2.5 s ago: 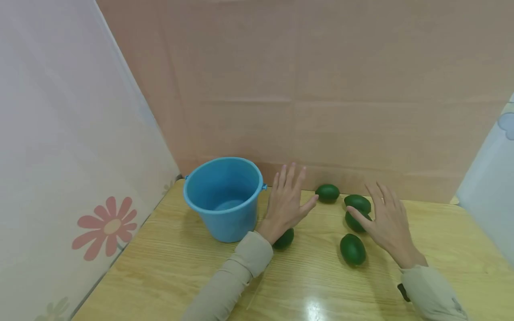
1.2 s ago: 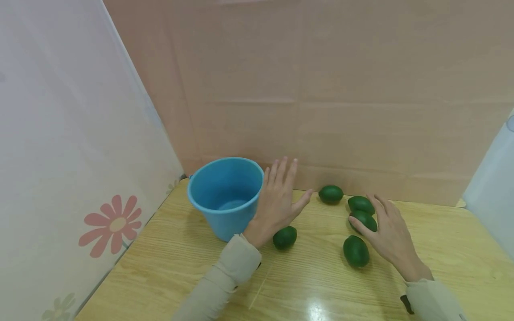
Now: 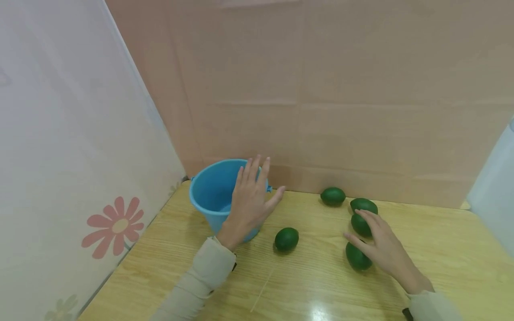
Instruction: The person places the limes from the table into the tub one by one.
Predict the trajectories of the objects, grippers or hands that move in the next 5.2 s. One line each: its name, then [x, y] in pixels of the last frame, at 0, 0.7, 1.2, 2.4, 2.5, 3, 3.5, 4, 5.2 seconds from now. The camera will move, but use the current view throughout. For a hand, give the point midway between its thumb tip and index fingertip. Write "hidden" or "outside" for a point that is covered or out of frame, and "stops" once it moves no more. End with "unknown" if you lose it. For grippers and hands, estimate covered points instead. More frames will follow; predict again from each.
right hand: [358, 223] [356, 229] [355, 232] [354, 242] [354, 243] [355, 251] stops

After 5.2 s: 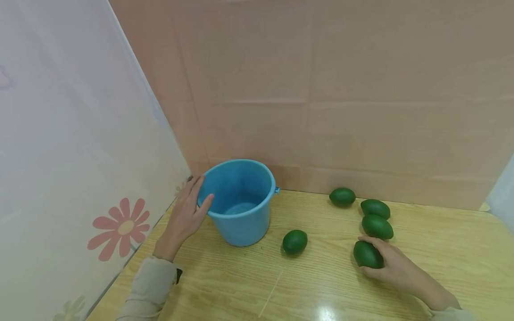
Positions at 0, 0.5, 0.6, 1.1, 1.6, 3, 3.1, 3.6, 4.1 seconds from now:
green lime: [368, 256] [367, 256] [367, 256] [366, 256] [363, 249] [342, 226] [340, 225] [328, 213] [323, 206]
right hand: [365, 256] [364, 257] [364, 257] [363, 259] [362, 251] [342, 229] [339, 226] [329, 215] [324, 208]

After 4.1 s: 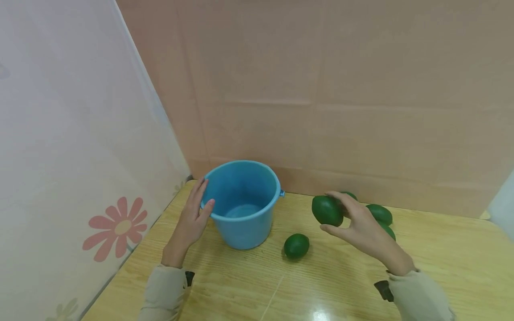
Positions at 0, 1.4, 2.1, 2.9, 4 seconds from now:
green lime: [328, 210] [297, 194] [283, 186] [270, 182] [259, 188]
right hand: [328, 213] [297, 195] [282, 189] [269, 183] [257, 189]

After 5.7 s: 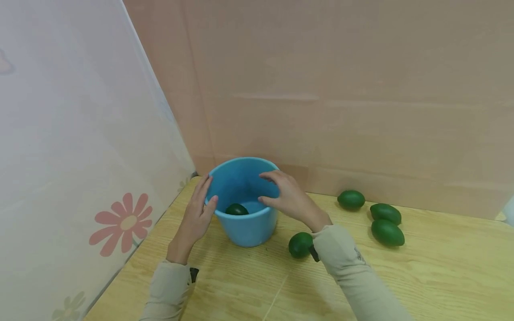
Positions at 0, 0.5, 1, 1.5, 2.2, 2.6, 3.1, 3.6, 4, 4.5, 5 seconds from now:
right hand: [262, 188] [272, 186] [281, 190] [286, 196] [293, 205] [296, 212] [300, 218] [302, 223] [302, 228] [299, 238] [298, 242]

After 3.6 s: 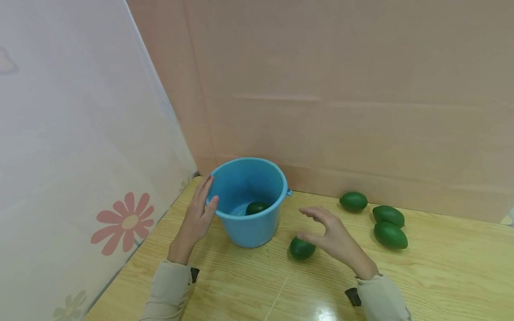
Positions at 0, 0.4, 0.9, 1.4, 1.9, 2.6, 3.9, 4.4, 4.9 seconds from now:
green lime: [303, 247] [303, 247] [303, 247] [303, 247] [303, 247] [301, 245] [300, 241] [300, 239] [302, 235]
right hand: [303, 225] [303, 230] [300, 239] [299, 243] [298, 248] [298, 250] [297, 245] [296, 243] [297, 237]

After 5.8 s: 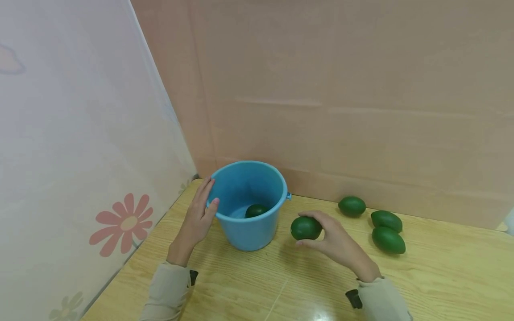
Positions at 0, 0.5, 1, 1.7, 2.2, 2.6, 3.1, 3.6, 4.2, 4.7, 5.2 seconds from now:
green lime: [306, 228] [306, 223] [304, 215] [298, 205] [293, 199] [289, 195] [282, 192] [274, 192] [269, 192] [267, 192] [264, 194]
right hand: [302, 232] [302, 225] [300, 218] [293, 208] [290, 202] [287, 199] [281, 194] [270, 194] [264, 194] stops

